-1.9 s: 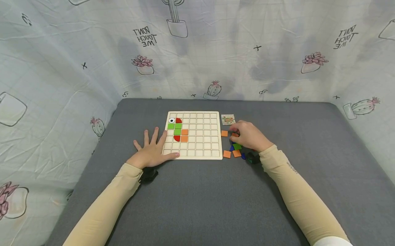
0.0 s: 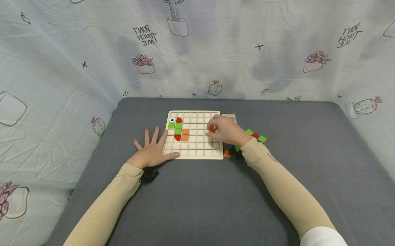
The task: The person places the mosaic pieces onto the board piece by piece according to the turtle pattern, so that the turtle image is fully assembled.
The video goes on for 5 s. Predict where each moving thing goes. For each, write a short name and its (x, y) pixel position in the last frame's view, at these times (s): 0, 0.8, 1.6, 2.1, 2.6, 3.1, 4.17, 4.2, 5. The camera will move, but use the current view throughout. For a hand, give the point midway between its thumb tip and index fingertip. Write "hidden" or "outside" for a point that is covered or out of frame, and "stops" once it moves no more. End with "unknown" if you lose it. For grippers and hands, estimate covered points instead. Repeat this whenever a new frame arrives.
orange square tile: (212, 129) (193, 129) stops
right hand: (207, 133) (188, 132) (187, 133) (184, 136) (189, 137) (196, 138) (222, 147) (223, 148) (236, 143)

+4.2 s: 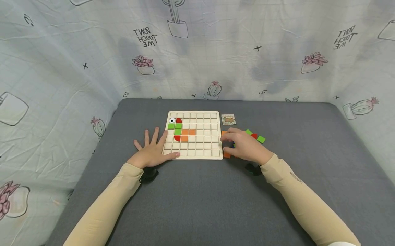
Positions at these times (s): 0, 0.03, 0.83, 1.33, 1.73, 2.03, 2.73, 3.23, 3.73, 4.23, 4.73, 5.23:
green square tile: (243, 141) (243, 141) (243, 141) (243, 140) (243, 141) (243, 141) (243, 140) (241, 138) (236, 138) (220, 137) (205, 137) (194, 135)
right hand: (221, 147) (222, 147) (235, 142) (239, 142) (239, 143) (239, 144) (239, 143) (236, 142) (231, 141) (216, 140) (201, 140) (190, 137)

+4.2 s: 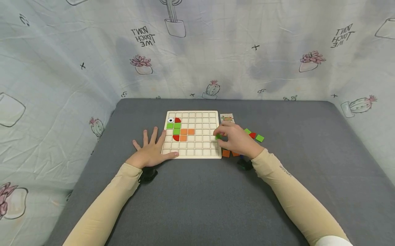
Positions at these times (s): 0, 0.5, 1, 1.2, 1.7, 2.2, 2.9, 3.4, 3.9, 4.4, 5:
green square tile: (218, 136) (203, 137) (193, 134) (192, 134) (191, 136) stops
right hand: (215, 139) (200, 139) (189, 137) (187, 138) (187, 139) (187, 139) (199, 138) (214, 136) (227, 132) (230, 127) (229, 133)

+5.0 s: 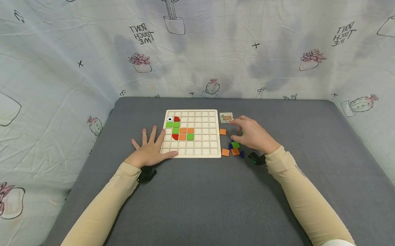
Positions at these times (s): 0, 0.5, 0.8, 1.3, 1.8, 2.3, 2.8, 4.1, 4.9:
green square tile: (235, 145) (235, 145) (235, 145) (235, 144) (236, 146) (237, 145) (237, 142) (203, 129) (197, 131)
right hand: (229, 132) (230, 142) (231, 147) (232, 148) (233, 151) (233, 150) (233, 145) (199, 131) (193, 132)

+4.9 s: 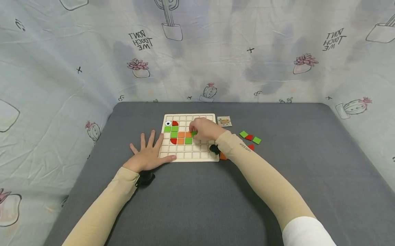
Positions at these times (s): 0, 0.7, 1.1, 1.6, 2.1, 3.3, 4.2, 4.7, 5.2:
orange square tile: (223, 156) (223, 156) (223, 156) (223, 156) hidden (224, 155) (207, 141) (198, 135) (196, 137)
right hand: (190, 135) (192, 135) (196, 135) (208, 141) (216, 153) (220, 158) (201, 146) (193, 140) (190, 141)

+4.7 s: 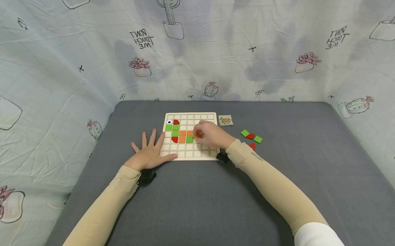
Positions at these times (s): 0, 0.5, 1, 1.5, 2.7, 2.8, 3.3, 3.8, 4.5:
right hand: (194, 139) (192, 140) (193, 142) (193, 141) (216, 133) (218, 132) (219, 133) stops

